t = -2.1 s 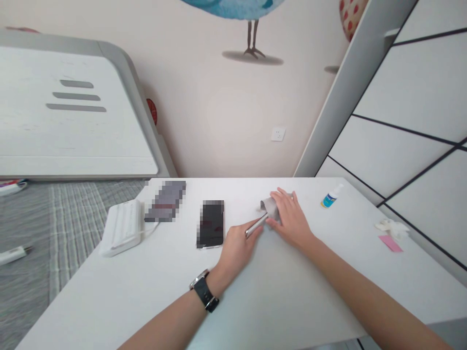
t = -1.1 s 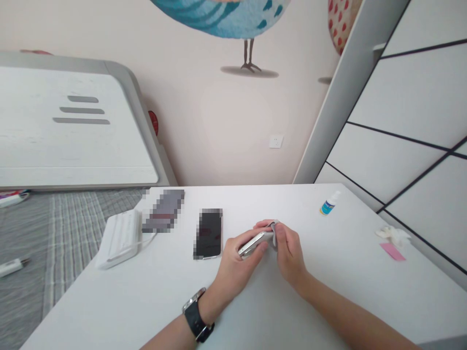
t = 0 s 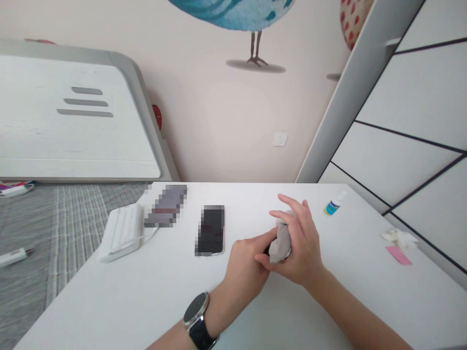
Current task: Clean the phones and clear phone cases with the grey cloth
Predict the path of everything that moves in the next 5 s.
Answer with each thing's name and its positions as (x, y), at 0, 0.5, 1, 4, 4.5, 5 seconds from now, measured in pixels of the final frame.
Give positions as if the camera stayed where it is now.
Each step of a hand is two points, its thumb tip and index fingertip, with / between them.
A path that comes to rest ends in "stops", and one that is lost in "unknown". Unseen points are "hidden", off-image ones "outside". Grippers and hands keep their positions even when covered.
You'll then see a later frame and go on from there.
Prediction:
grey cleaning cloth: (280, 244) (276, 252) (283, 234) (241, 230) (238, 243) (246, 220)
large black phone with square corners: (269, 251) hidden hidden hidden hidden (246, 262)
right hand: (258, 251)/(268, 220) (262, 250)/(258, 231) (270, 253)/(252, 241) (242, 270)/(234, 233) (240, 272)/(233, 234) (247, 252)/(252, 215)

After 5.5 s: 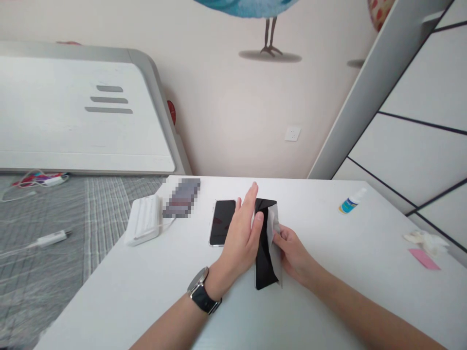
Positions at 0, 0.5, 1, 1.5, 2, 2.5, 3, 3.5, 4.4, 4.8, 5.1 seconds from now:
grey cleaning cloth: (274, 238) (277, 225) (278, 227) (286, 218) (281, 224) (282, 225) (287, 221) (291, 220) (289, 219) (292, 218) (293, 218)
large black phone with square corners: (266, 244) (266, 227) (269, 231) (273, 226) (269, 226) (269, 227) (273, 233) stops
right hand: (267, 230)/(259, 230) (273, 223)/(268, 221) (272, 224)/(267, 221) (277, 219)/(275, 212) (274, 224)/(270, 220) (276, 218)/(272, 218) (282, 211)/(278, 212) (286, 208)/(282, 208) (281, 213)/(281, 217) (283, 213)/(283, 213) (288, 207)/(283, 211)

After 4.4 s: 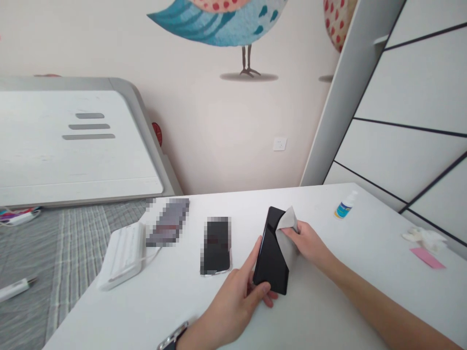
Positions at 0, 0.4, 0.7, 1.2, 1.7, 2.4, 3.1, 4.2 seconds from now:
left hand: (269, 282)/(259, 240) (269, 284)/(259, 239) (270, 283)/(259, 240) (271, 282)/(258, 240) (271, 284)/(259, 240) (276, 291)/(261, 242) stops
right hand: (277, 226)/(279, 230) (279, 226)/(280, 226) (284, 219)/(280, 223) (277, 226)/(275, 231) (280, 222)/(277, 226) (279, 222)/(275, 226) (283, 218)/(276, 222) (280, 225)/(278, 225)

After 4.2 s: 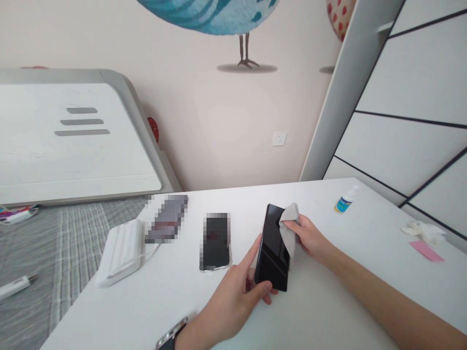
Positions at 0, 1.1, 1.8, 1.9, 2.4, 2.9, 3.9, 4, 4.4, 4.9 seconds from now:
grey cleaning cloth: (290, 226) (290, 229) (287, 229) (286, 229) (288, 226) (284, 225) (280, 229) (276, 227) (267, 242) (271, 243)
large black phone with square corners: (273, 248) (271, 249) (271, 247) (271, 247) (273, 250) (273, 251) (271, 264) stops
left hand: (274, 283)/(259, 237) (272, 283)/(259, 237) (272, 282)/(257, 237) (273, 284)/(259, 238) (273, 287)/(260, 239) (275, 294)/(259, 240) (275, 300)/(266, 266) (276, 301)/(264, 268) (275, 297)/(258, 278) (271, 299)/(259, 285)
right hand: (279, 220)/(277, 220) (278, 219)/(278, 218) (278, 223)/(274, 222) (277, 226)/(276, 223) (278, 219)/(278, 218) (277, 225)/(273, 223) (275, 226)/(276, 225) (273, 230)/(272, 226) (264, 257)/(255, 230) (267, 266)/(254, 237)

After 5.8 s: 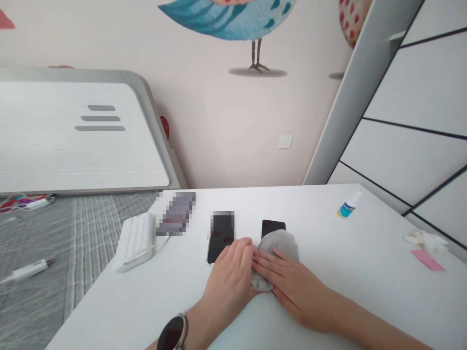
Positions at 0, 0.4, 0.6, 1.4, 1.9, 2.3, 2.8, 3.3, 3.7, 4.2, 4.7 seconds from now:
grey cleaning cloth: (276, 253) (277, 244) (277, 251) (281, 233) (297, 231) stops
rounded phone with pale pink edges: (221, 236) (221, 236) (221, 236) (226, 235) (237, 232) (248, 247) (249, 254) (252, 257) (246, 238) stops
clear phone case: (221, 238) (221, 238) (221, 238) (226, 236) (237, 234) (247, 249) (249, 255) (252, 258) (246, 239) stops
left hand: (255, 276)/(256, 255) (269, 292)/(269, 239) (269, 289)/(266, 233) (228, 250)/(219, 217) (234, 249)/(232, 219) (243, 258)/(250, 224) (239, 263)/(253, 231) (243, 265)/(253, 232) (241, 249)/(242, 213) (242, 248)/(245, 215) (241, 249)/(245, 216)
right hand: (272, 287)/(250, 261) (275, 254)/(264, 231) (268, 265)/(256, 239) (288, 232)/(282, 222) (274, 220)/(267, 208) (273, 234)/(261, 225) (274, 246)/(262, 240) (273, 242)/(264, 239) (270, 247)/(255, 224) (268, 251)/(255, 226) (272, 250)/(257, 224)

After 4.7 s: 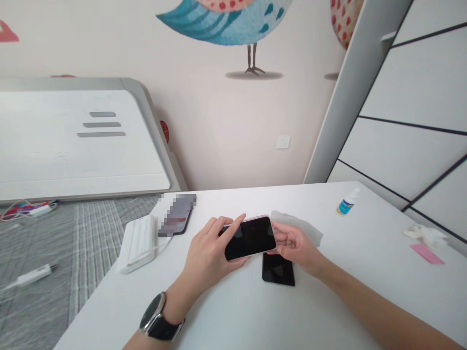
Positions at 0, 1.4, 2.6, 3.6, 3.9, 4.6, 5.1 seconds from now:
grey cleaning cloth: (298, 227) (298, 227) (298, 227) (289, 232) (265, 245) (258, 241) (264, 237)
rounded phone with pale pink edges: (247, 238) (250, 239) (220, 227) (266, 260) (265, 264) (260, 263) (250, 254)
clear phone case: (247, 239) (251, 244) (243, 247) (241, 225) stops
left hand: (242, 248)/(245, 215) (255, 259)/(250, 217) (227, 218)/(226, 209) (267, 283)/(267, 245) (266, 277)/(262, 250) (249, 267)/(244, 251) (252, 264)/(245, 245)
right hand: (273, 248)/(257, 223) (273, 243)/(260, 224) (270, 231)/(266, 238) (281, 217)/(285, 221) (268, 240)/(269, 246) (257, 267)/(242, 259) (257, 264)/(251, 235)

